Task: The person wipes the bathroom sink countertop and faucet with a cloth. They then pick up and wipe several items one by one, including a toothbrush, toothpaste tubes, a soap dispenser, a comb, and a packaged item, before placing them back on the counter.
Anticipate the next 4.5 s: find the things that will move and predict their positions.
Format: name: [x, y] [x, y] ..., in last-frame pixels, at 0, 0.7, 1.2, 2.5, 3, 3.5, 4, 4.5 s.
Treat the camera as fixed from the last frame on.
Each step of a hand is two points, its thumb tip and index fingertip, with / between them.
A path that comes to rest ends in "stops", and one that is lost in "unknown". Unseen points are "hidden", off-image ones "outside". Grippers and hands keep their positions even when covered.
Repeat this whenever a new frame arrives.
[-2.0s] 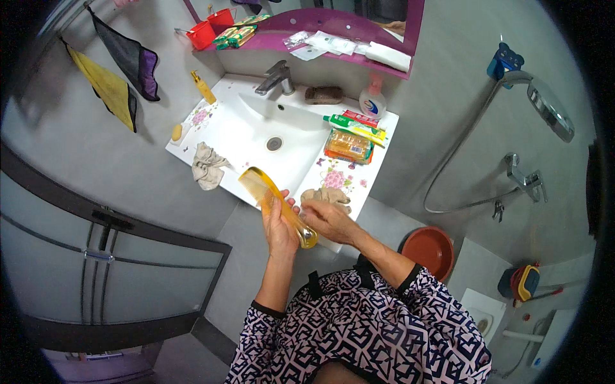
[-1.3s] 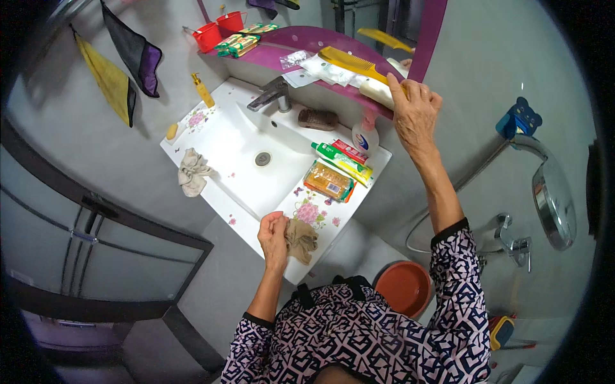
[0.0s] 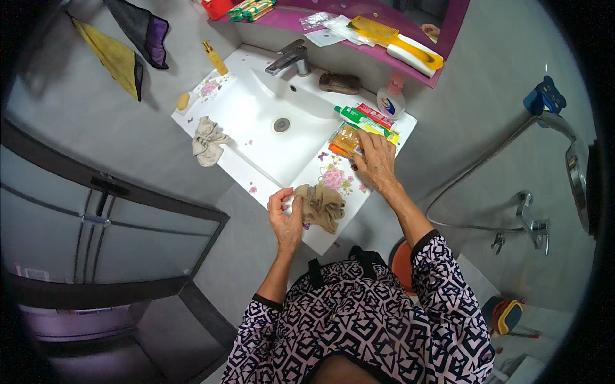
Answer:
orange and green soap packet: [352, 141] [283, 208] [296, 206] [281, 199] [301, 205] [295, 197] [299, 198] [293, 202]
tan cloth: [321, 205] [320, 191] [326, 192] [329, 218] [292, 188] [301, 216] [309, 178] [307, 237]
left hand: [299, 198]/[291, 191] [262, 201]/[282, 189] [276, 197]/[294, 188] [258, 193]/[273, 176] [281, 192]/[302, 181] [272, 192]/[290, 177] [273, 190]/[295, 173] [269, 193]/[288, 178]
right hand: [356, 157]/[360, 132] [326, 199]/[326, 182] [328, 208]/[320, 202] [327, 223]/[320, 207] [302, 202]/[294, 186] [312, 231]/[297, 221] [318, 194]/[308, 181] [321, 241]/[308, 233]

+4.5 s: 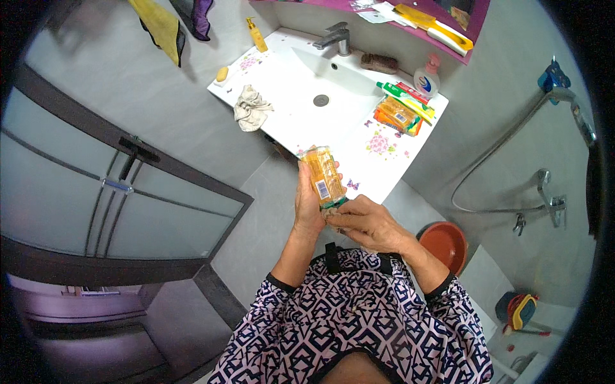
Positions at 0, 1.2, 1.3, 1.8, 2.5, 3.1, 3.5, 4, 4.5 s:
orange and green soap packet: [324, 177] [339, 187] [337, 187] [335, 185] [334, 188] [339, 188] [326, 180] [327, 181] [338, 187]
tan cloth: [334, 216] [340, 155] [338, 150] [348, 176] [336, 166] [343, 172] [325, 198] [347, 186] [338, 159]
left hand: [299, 164]/[322, 151] [326, 166]/[339, 167] [324, 166]/[337, 167] [325, 166]/[331, 161] [313, 166]/[338, 163] [318, 166]/[341, 164] [308, 164]/[330, 164] [311, 164]/[331, 161] [322, 164]/[336, 158]
right hand: [348, 222]/[334, 211] [353, 174]/[344, 156] [352, 169]/[342, 152] [355, 184]/[348, 167] [349, 186]/[339, 173] [355, 184]/[347, 170] [336, 214]/[325, 203] [353, 197]/[343, 181] [350, 175]/[341, 158]

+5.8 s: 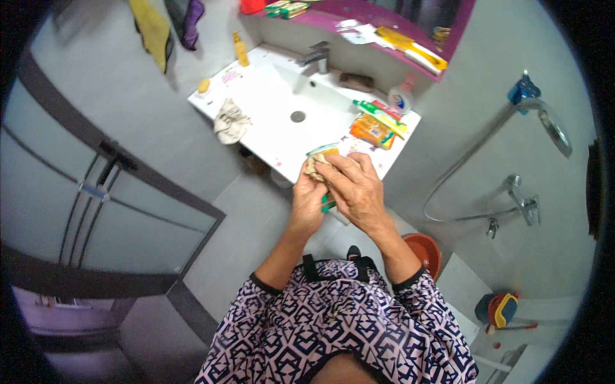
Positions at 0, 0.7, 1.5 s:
orange and green soap packet: [327, 179] [341, 177] [347, 174]
tan cloth: [316, 168] [360, 152] [360, 212]
left hand: [327, 177]/[322, 155] [346, 175]/[341, 154] [336, 157]/[351, 153]
right hand: [331, 183]/[323, 166] [369, 175]/[367, 152] [371, 219]/[359, 202]

